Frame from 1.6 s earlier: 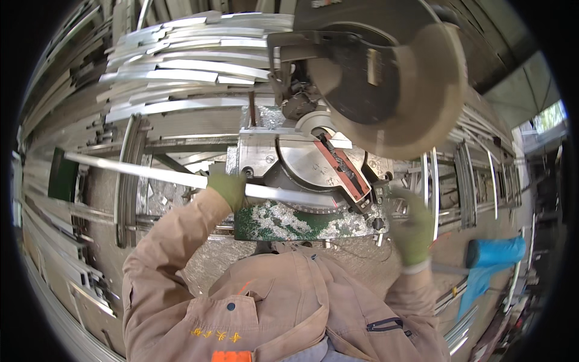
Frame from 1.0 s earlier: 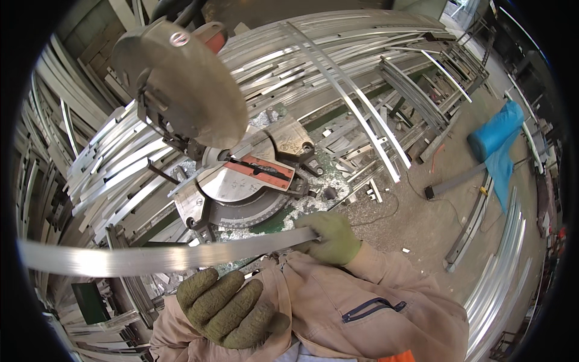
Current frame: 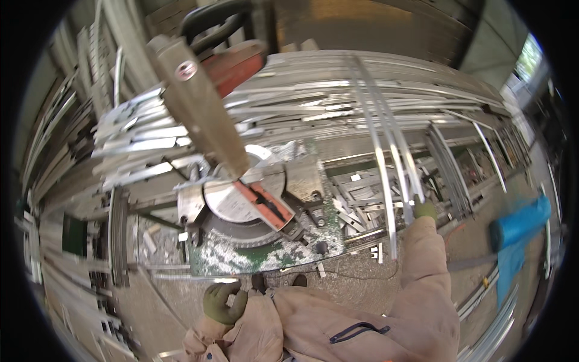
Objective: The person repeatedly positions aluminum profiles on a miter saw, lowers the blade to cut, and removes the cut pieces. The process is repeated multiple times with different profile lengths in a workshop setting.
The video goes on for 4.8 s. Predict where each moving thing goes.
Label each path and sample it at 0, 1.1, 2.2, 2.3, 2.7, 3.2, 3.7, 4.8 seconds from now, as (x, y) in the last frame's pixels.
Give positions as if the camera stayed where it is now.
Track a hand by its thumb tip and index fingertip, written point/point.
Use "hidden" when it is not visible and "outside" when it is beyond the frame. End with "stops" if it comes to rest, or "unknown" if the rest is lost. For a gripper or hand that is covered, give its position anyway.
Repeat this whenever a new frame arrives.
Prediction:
long aluminum profile: (392, 127) (366, 154) stops
long aluminum profile: hidden (176, 286) (195, 291) (194, 279) (164, 220) (184, 201) (185, 199) (184, 190)
miter saw head with blade guard: (204, 100) (204, 100) (204, 100) (204, 100) (204, 100) (204, 100) (204, 100) (252, 106)
left hand: (243, 293)/(240, 288) (186, 293)/(176, 290) (203, 293)/(194, 291) (207, 277)/(195, 279) (223, 209)/(210, 203) (241, 197)/(233, 183) (202, 199)/(184, 185) (207, 192)/(195, 182)
right hand: (415, 195)/(425, 198) (374, 241)/(383, 233) (366, 188)/(396, 175) (361, 189)/(387, 175) (324, 229)/(336, 216) (308, 243)/(320, 233) (313, 243)/(331, 233) (292, 239)/(319, 237)

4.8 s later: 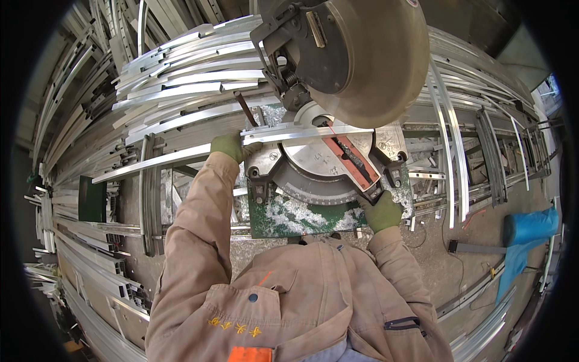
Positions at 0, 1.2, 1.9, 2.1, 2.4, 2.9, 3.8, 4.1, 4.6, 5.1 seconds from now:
long aluminum profile: (231, 144) (235, 143) (227, 149) (225, 145) (216, 150) stops
miter saw head with blade guard: (353, 54) (314, 44) (343, 26) (355, 42) (368, 65) (393, 106) (388, 111) (389, 112) (383, 115) (388, 112)
right hand: (358, 199)/(382, 199) (350, 204)/(374, 200) (454, 28)/outside outside (401, 13)/outside (453, 114)/(447, 85) (441, 127)/(439, 94) (437, 120)/(436, 91) stops

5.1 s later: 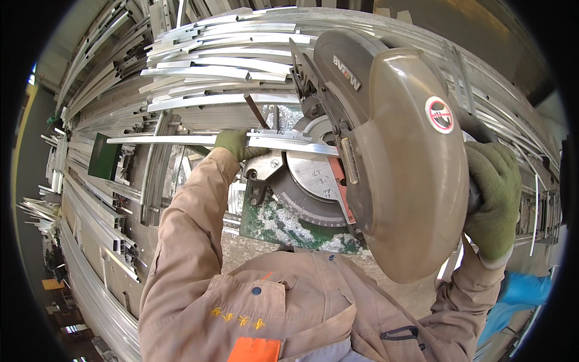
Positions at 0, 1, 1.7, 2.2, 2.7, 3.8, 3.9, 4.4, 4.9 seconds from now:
miter saw head with blade guard: (398, 154) (400, 149) (404, 149) (400, 153) (401, 153) (400, 157) (399, 155) (397, 161) (394, 169)
right hand: (449, 182)/(457, 149) (431, 193)/(449, 144) (446, 190)/(457, 156) (442, 197)/(455, 168) (442, 194)/(454, 167) (440, 197)/(454, 175) (440, 197)/(454, 176) (436, 200)/(449, 183) (432, 209)/(442, 192)

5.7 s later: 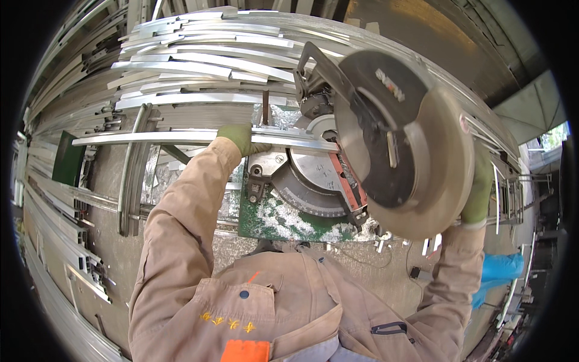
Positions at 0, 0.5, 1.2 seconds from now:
long aluminum profile: (214, 138) (228, 184) (312, 311)
miter saw head with blade guard: (405, 145) (389, 122) (389, 122)
left hand: (269, 148)/(250, 131) (255, 199)/(232, 183) (366, 361)/(380, 359)
right hand: (450, 159)/(460, 136) (412, 223)/(425, 210) (343, 325)/(348, 321)

